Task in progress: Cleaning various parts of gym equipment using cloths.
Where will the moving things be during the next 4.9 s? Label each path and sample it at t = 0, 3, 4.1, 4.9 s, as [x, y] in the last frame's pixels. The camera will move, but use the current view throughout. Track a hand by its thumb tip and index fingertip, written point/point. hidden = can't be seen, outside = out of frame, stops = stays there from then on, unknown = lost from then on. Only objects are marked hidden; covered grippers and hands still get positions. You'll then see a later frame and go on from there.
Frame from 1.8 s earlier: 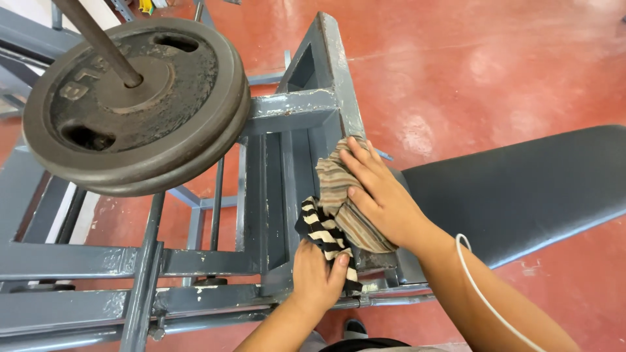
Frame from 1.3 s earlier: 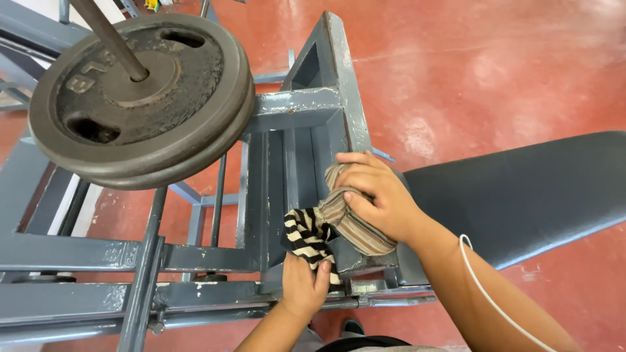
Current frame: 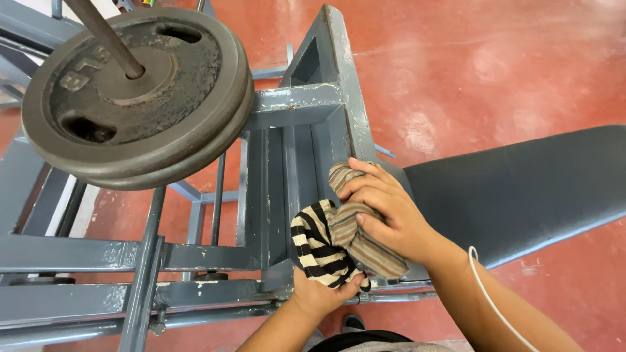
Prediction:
black and white striped cloth: [321, 244] [316, 248] [373, 232] [333, 168]
beige striped cloth: [358, 227] [373, 258] [421, 236] [368, 147]
left hand: [359, 273]/[344, 243] outside/[325, 318] [396, 273]/[395, 240] [357, 162]/[341, 163]
right hand: [357, 222]/[351, 216] [376, 265]/[362, 255] [432, 256]/[417, 220] [364, 140]/[366, 120]

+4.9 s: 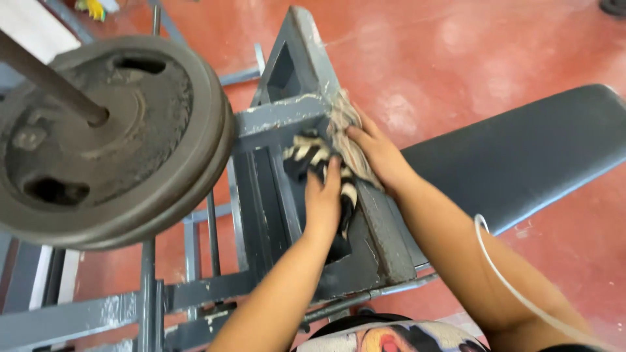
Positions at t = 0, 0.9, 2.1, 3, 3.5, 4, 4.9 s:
black and white striped cloth: [318, 168] [331, 230] [328, 236] [325, 228] stops
beige striped cloth: [350, 142] [337, 185] [332, 170] [361, 243] [362, 244] [364, 236] [366, 245]
left hand: [342, 160]/[326, 161] [349, 238]/[340, 251] [344, 244]/[345, 237] [342, 247]/[342, 240] [339, 249]/[334, 255] [340, 248]/[331, 252] [340, 248]/[328, 261]
right hand: [345, 135]/[344, 114] [348, 179]/[332, 142] [333, 163]/[320, 157] [361, 240]/[358, 244] [355, 242]/[358, 242] [358, 231]/[360, 233] [360, 242]/[359, 243]

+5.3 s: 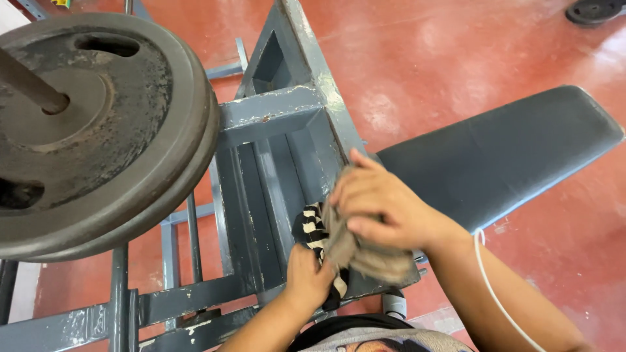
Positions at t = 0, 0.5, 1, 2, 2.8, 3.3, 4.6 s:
black and white striped cloth: [315, 235] [318, 232] [316, 231] [318, 233] [334, 207] [330, 194] [343, 258]
beige striped cloth: [362, 240] [367, 253] [373, 253] [366, 264] [397, 240] [377, 185] [384, 247]
left hand: [334, 255]/[327, 255] [337, 253]/[332, 258] [336, 249]/[334, 253] [337, 251]/[335, 250] [382, 233]/[372, 218] [365, 213]/[363, 210] [388, 291]/[394, 270]
right hand: [349, 224]/[354, 225] [363, 244]/[367, 248] [364, 237]/[367, 243] [367, 259]/[359, 256] [381, 235]/[383, 179] [370, 176]/[369, 150] [388, 243]/[371, 191]

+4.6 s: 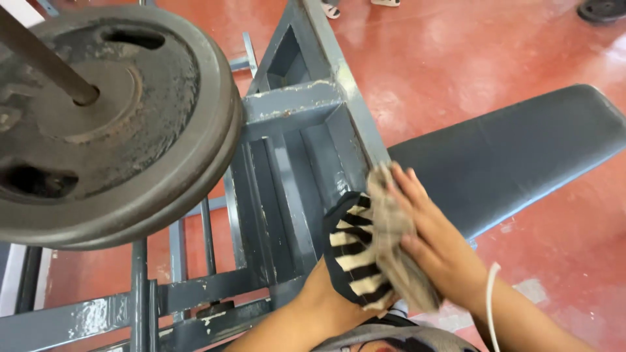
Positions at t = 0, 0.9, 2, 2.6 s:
black and white striped cloth: [354, 249] [313, 73] [290, 46] [301, 46]
beige striped cloth: [394, 240] [338, 64] [278, 20] [337, 83]
left hand: [398, 281]/[404, 262] [348, 101]/[315, 92] [319, 65]/[300, 73] [326, 60]/[307, 74]
right hand: [399, 235]/[383, 185] [339, 75]/[332, 49] [293, 31]/[278, 10] [338, 80]/[323, 47]

